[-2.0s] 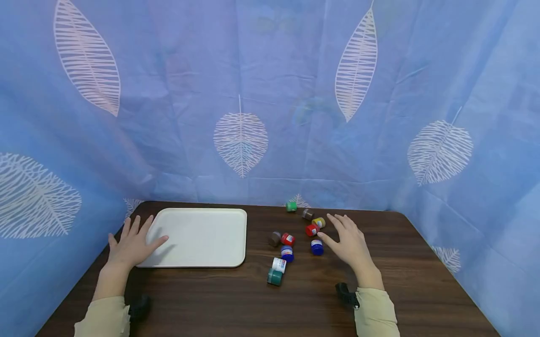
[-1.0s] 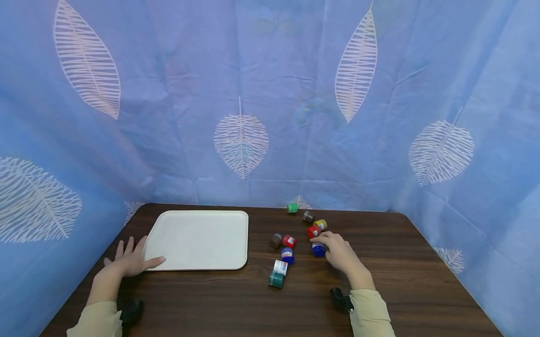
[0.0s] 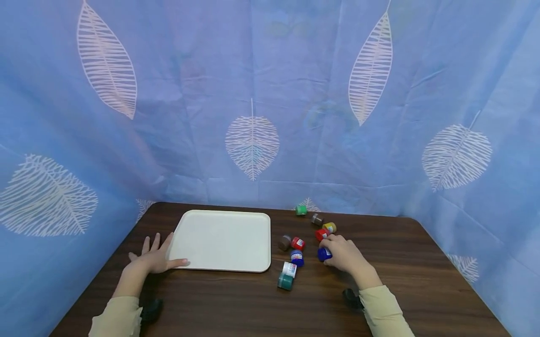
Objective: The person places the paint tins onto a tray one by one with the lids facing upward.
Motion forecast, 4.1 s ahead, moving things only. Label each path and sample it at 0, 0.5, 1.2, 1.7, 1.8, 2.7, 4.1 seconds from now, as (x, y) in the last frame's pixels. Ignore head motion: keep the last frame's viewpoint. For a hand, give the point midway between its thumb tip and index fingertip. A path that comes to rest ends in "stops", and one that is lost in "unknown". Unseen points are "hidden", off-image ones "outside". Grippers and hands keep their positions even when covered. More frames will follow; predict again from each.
blue paint tin: (325, 254) (314, 247) (259, 230) (232, 228) (227, 228) (200, 219) (197, 218)
right hand: (328, 256) (317, 249) (264, 232) (237, 229) (231, 229) (205, 220) (229, 204)

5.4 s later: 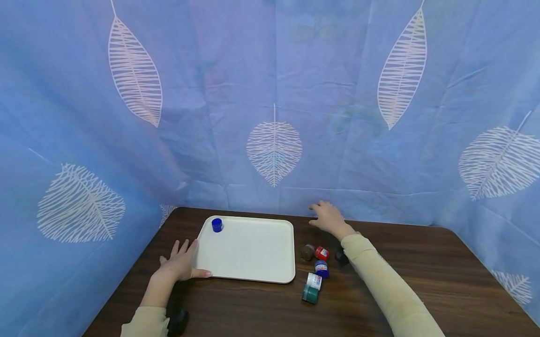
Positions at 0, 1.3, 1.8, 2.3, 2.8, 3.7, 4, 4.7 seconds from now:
light green paint tin: hidden (296, 218) (272, 217) (253, 224) (247, 225) stops
right hand: (316, 216) (301, 219) (276, 219) (257, 226) (251, 226) (252, 222) (259, 219) (285, 219)

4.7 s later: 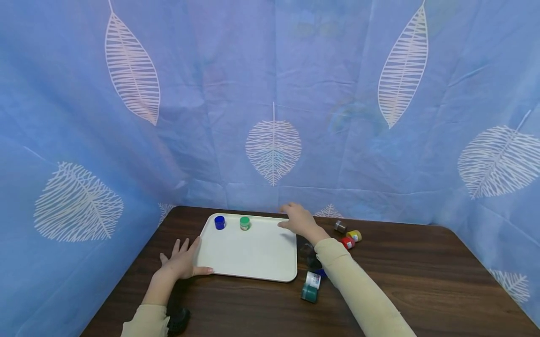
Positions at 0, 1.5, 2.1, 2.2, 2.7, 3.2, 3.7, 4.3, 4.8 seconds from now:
dark brown paint tin: (340, 227) hidden (339, 225) (339, 224) (335, 224) (319, 219) (303, 217) (289, 219) (278, 223)
right hand: (285, 218) (334, 223) (342, 224) (344, 225) (341, 228) (325, 220) (310, 218) (296, 220) (284, 223)

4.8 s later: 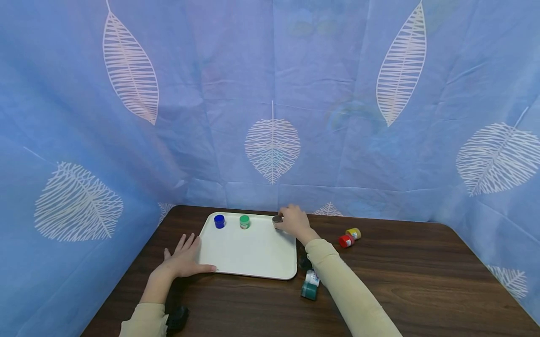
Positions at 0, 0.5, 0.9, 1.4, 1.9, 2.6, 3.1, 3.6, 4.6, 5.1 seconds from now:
right hand: (283, 221) (278, 224) (276, 224) (282, 225) (297, 225) (316, 223) (327, 223) (340, 221) (362, 234) (362, 236)

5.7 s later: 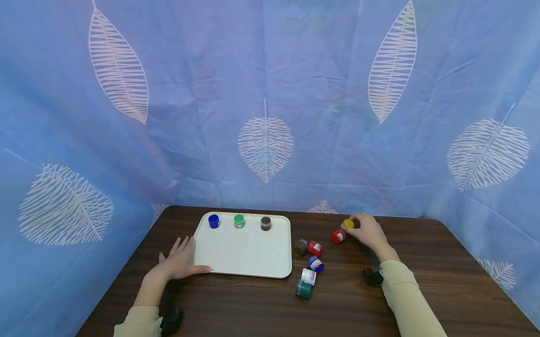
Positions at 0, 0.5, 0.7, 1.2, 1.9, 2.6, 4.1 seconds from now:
yellow paint tin: (348, 225) (338, 219) (331, 218) (313, 218) (282, 218) (246, 231) (210, 234)
right hand: (353, 224) (343, 219) (336, 218) (318, 217) (287, 219) (251, 233) (214, 234)

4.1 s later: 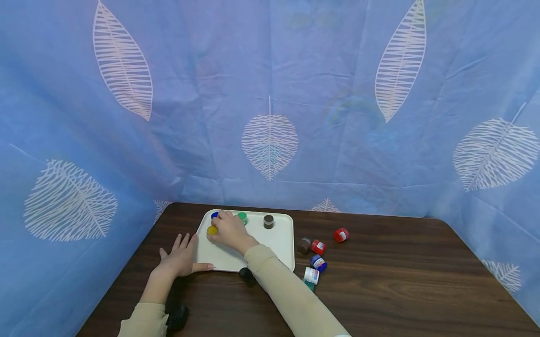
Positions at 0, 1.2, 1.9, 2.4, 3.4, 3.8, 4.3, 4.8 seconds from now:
right hand: (217, 232) (214, 232) (234, 228) (266, 226) (341, 214) (347, 227) (347, 234) (347, 233)

